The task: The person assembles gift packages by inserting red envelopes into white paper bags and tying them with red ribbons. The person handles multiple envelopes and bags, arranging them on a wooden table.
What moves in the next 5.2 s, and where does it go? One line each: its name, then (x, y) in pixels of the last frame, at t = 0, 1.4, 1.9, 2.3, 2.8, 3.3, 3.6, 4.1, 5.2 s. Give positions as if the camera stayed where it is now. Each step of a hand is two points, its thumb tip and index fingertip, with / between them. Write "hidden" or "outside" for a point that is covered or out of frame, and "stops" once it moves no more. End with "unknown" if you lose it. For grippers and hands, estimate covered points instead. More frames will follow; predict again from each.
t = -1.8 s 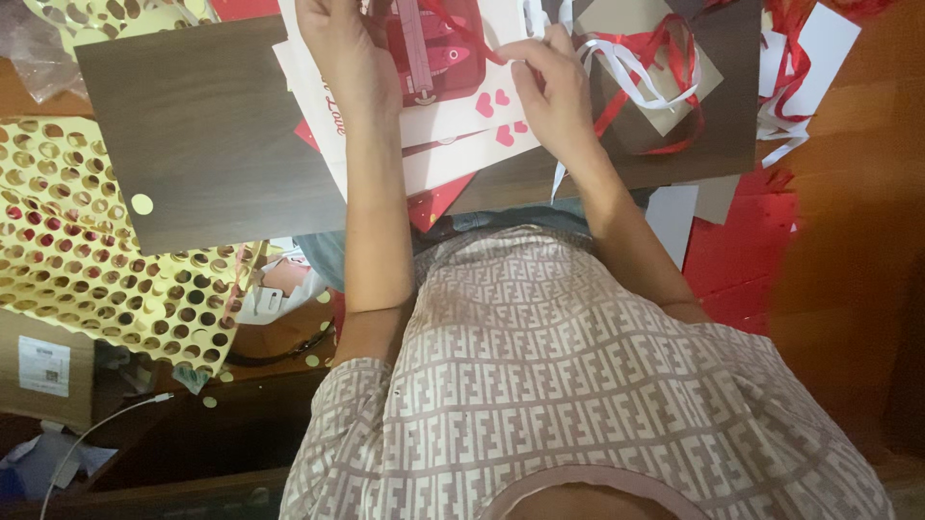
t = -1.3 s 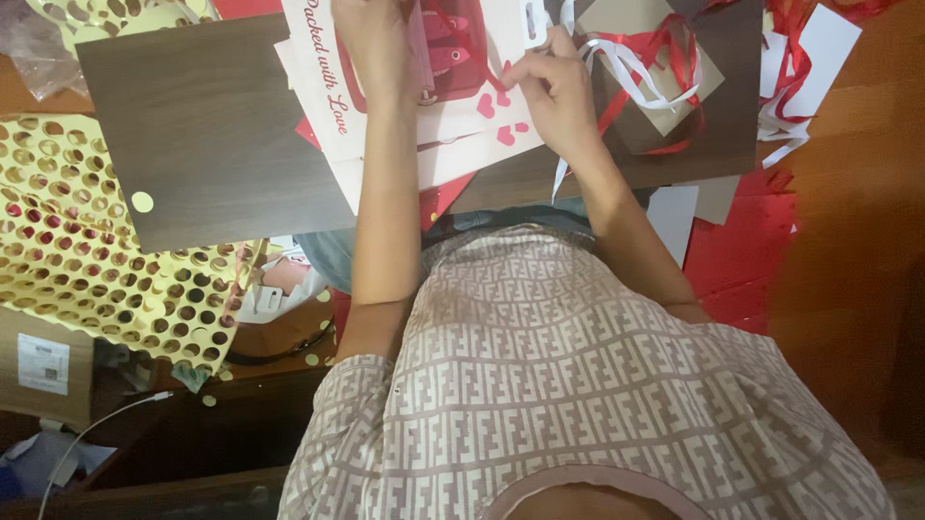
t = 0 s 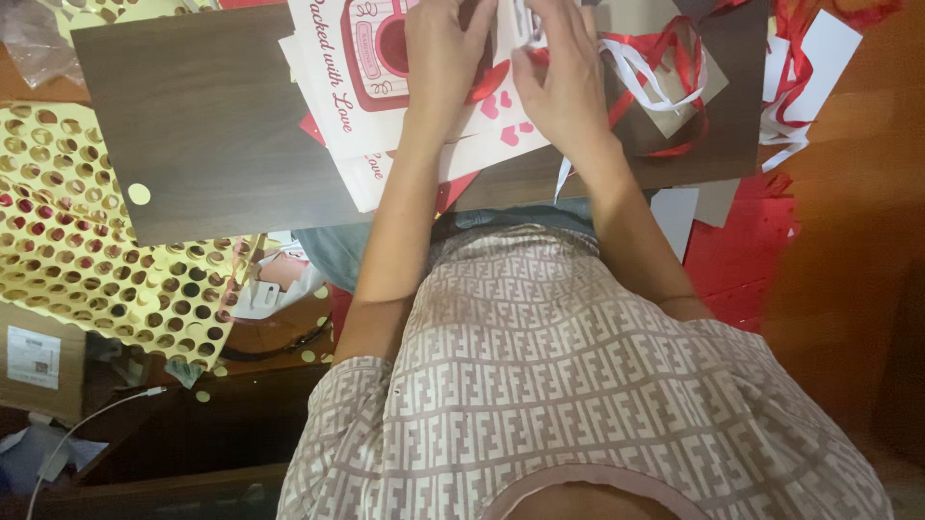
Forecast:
white and red paper gift bag: (413, 49) (418, 49) (423, 46) (423, 44) (419, 42) (413, 42) (413, 40) (430, 37) (392, 21)
red ribbon: (488, 81) (494, 39) (511, 27) (527, 16) (549, 1) outside (514, 22) (520, 9) (452, 1)
left hand: outside outside/(491, 10) (527, 26)/(502, 22) (540, 58)/outside (521, 49)/(492, 4) (505, 41)/outside (496, 19)/outside (520, 80)/(542, 9) (447, 72)/(466, 14)
right hand: (523, 54)/(531, 6) outside unknown

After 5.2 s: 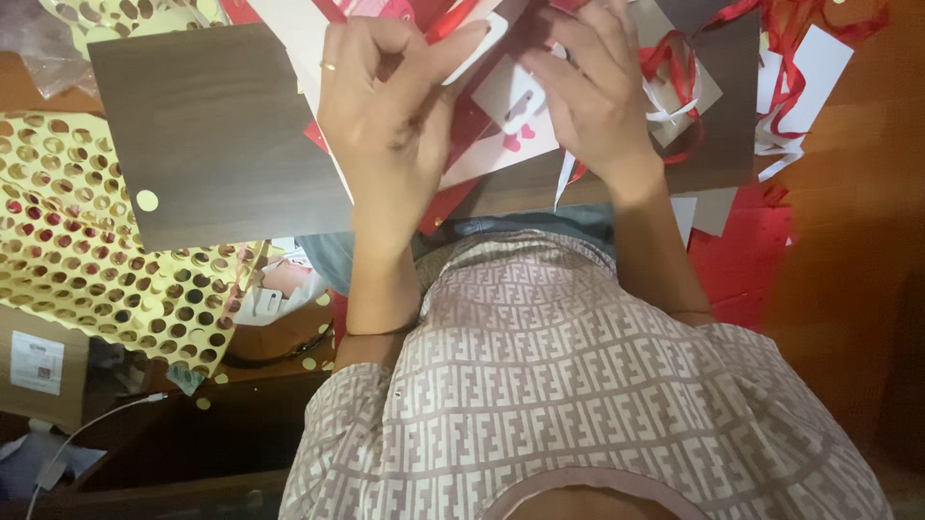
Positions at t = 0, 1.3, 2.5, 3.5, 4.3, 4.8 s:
white and red paper gift bag: (397, 36) (418, 33) (418, 37) (427, 40) stops
red ribbon: hidden hidden hidden (545, 67) (556, 36) (543, 30)
left hand: (450, 83)/(467, 29) (512, 33)/outside (519, 52)/(497, 13) (531, 67)/(531, 59) (511, 50)/(512, 56) (534, 72)/(510, 28)
right hand: (547, 70)/(530, 50) (520, 77)/(511, 48) (577, 73)/(576, 61) (558, 51)/(554, 41) (647, 34)/(638, 29) (597, 39)/(594, 30)

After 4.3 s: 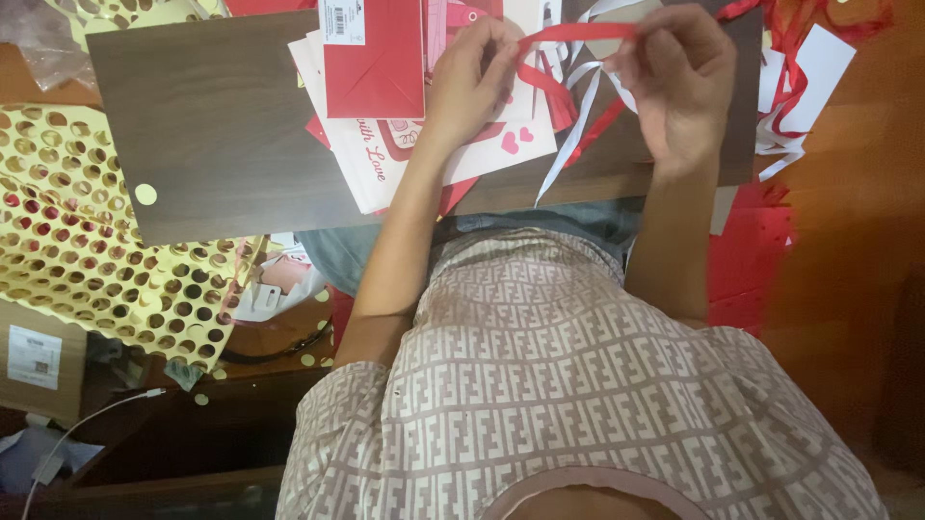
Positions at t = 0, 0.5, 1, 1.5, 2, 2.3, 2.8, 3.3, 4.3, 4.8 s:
red ribbon: (561, 33) (548, 27) (572, 41) (573, 68) (524, 39) (508, 56) (517, 64) hidden hidden hidden
left hand: (515, 47)/(516, 53) (537, 70)/(514, 25) (534, 78)/(515, 20) (541, 77)/(516, 17) (491, 52)/(494, 26) (487, 54)/(496, 36) (497, 45)/(506, 27) (503, 57)/(502, 59) unknown
right hand: (653, 34)/(644, 28) (602, 37)/(599, 28) (629, 18)/(629, 11) (600, 30)/(594, 29) (550, 29)/(541, 17) (521, 55)/(522, 49) (526, 58)/(527, 55) (528, 49)/(530, 54) (531, 56)/(537, 49) (518, 74)/(505, 46)

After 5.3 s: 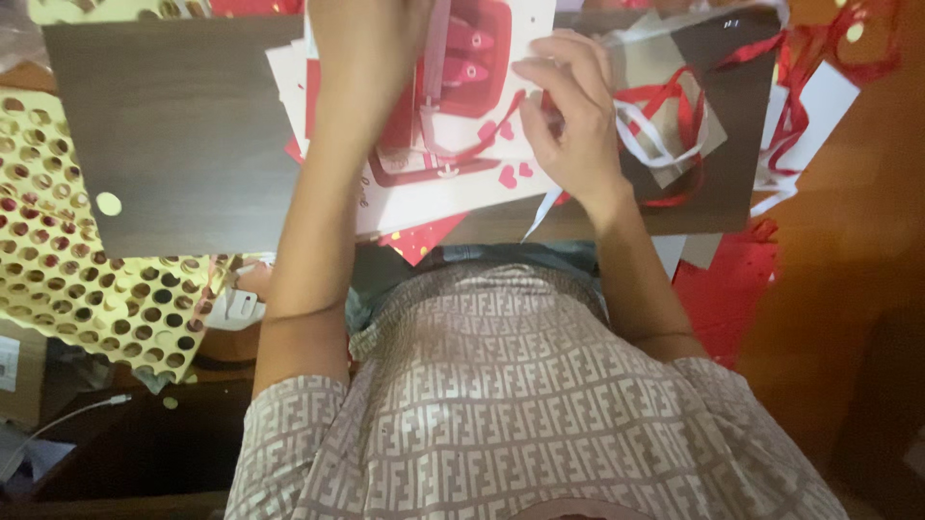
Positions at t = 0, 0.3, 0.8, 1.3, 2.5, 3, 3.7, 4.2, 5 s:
white and red paper gift bag: (426, 65) (422, 46) (420, 49) (416, 53) (406, 66) (401, 81) (409, 73) stops
red ribbon: (484, 137) (477, 142) (477, 134) (469, 131) (474, 119) (521, 48) (477, 122) hidden hidden
left hand: outside (463, 84)/(409, 40) (442, 82)/(456, 51) (478, 18)/(498, 23) (525, 42)/(483, 49) (506, 47)/(483, 59) (499, 39)/(487, 52) (514, 65)/(489, 77) (445, 17)/outside
right hand: (534, 102)/(523, 74) (525, 82)/(546, 27) (525, 93)/(573, 17) (523, 94)/(535, 24) (537, 54)/(523, 35) (553, 52)/(552, 53) (515, 119)/(515, 127) (495, 123)/(496, 62) (464, 89)/(499, 17)

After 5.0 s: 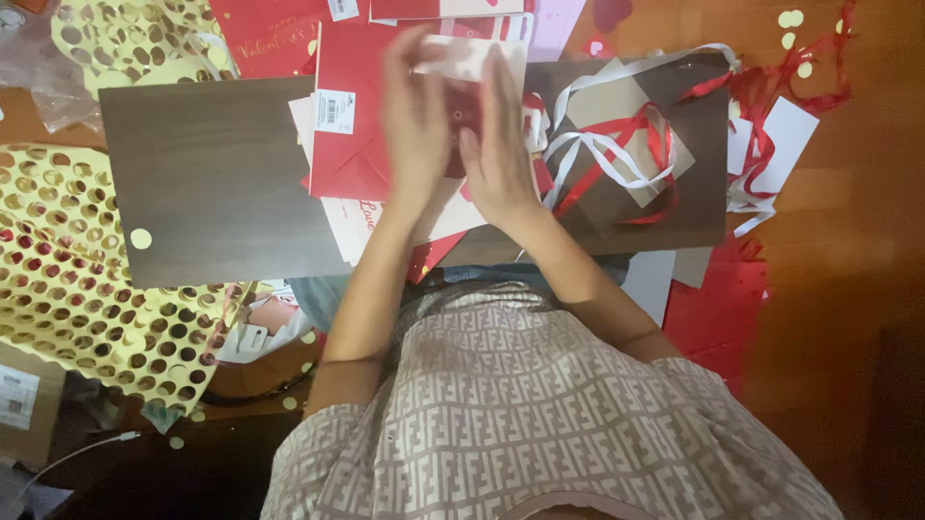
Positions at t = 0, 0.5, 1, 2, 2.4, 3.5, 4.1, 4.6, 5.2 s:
white and red paper gift bag: (416, 116) (406, 113) (411, 144) (412, 131) (413, 127) hidden hidden hidden (479, 39)
white and red paper gift bag: (441, 214) (441, 214) (441, 214) (441, 214) (441, 214) (423, 158) (438, 144) (427, 148) (427, 147)
red ribbon: hidden hidden hidden (465, 192) (494, 135) hidden hidden hidden hidden
white ribbon: (610, 156) (610, 156) (610, 156) (610, 156) (610, 156) (610, 156) (588, 126) (568, 138) (543, 96)
left hand: (444, 71)/(433, 29) (489, 300)/(500, 299) (525, 257)/(540, 260) (445, 123)/(443, 101) (488, 238)/(487, 142) (521, 186)/(506, 134) (526, 182)/(512, 111) (528, 165)/(514, 112) (535, 157)/(533, 124)
right hand: (461, 129)/(489, 69) (417, 148)/(419, 96) (425, 180)/(426, 131) (466, 165)/(476, 107) (516, 140)/(529, 104) unknown

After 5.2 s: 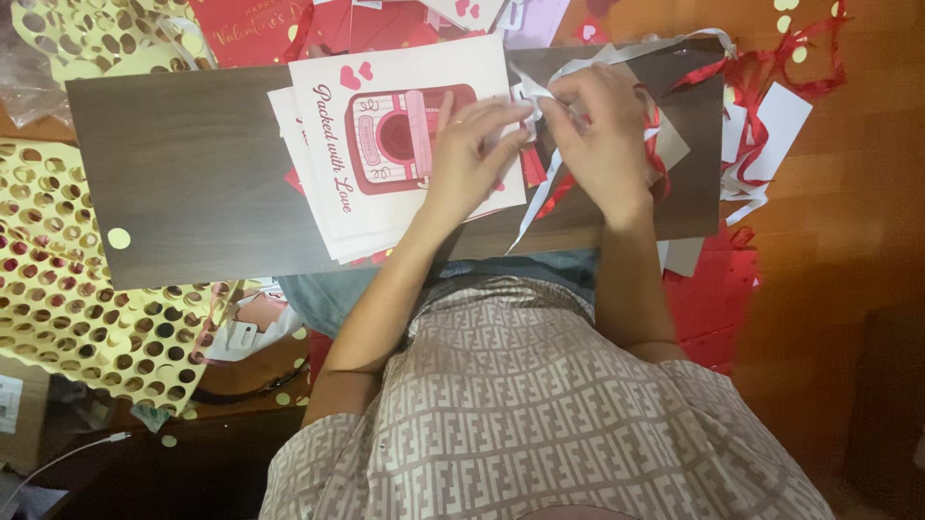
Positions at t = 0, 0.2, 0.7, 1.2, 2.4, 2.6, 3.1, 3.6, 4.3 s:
white ribbon: (532, 92) (518, 97) (539, 132) (562, 126) (586, 141) (583, 141) (585, 139) (578, 135) (461, 134)
left hand: (527, 140)/(525, 104) (505, 117)/(514, 98) (501, 112)/(491, 94) (501, 117)/(489, 85) (471, 135)/(475, 113) (471, 139)/(476, 118) (470, 145)/(479, 126) (481, 155)/(478, 139) (396, 111)/(396, 114)
right hand: (547, 106)/(561, 98) (533, 115)/(539, 100) (504, 126)/(507, 96) (536, 107)/(535, 97) (501, 130)/(499, 122) (498, 141)/(494, 134) (495, 147)/(497, 141) (500, 150)/(502, 147) (504, 142)/(512, 141)

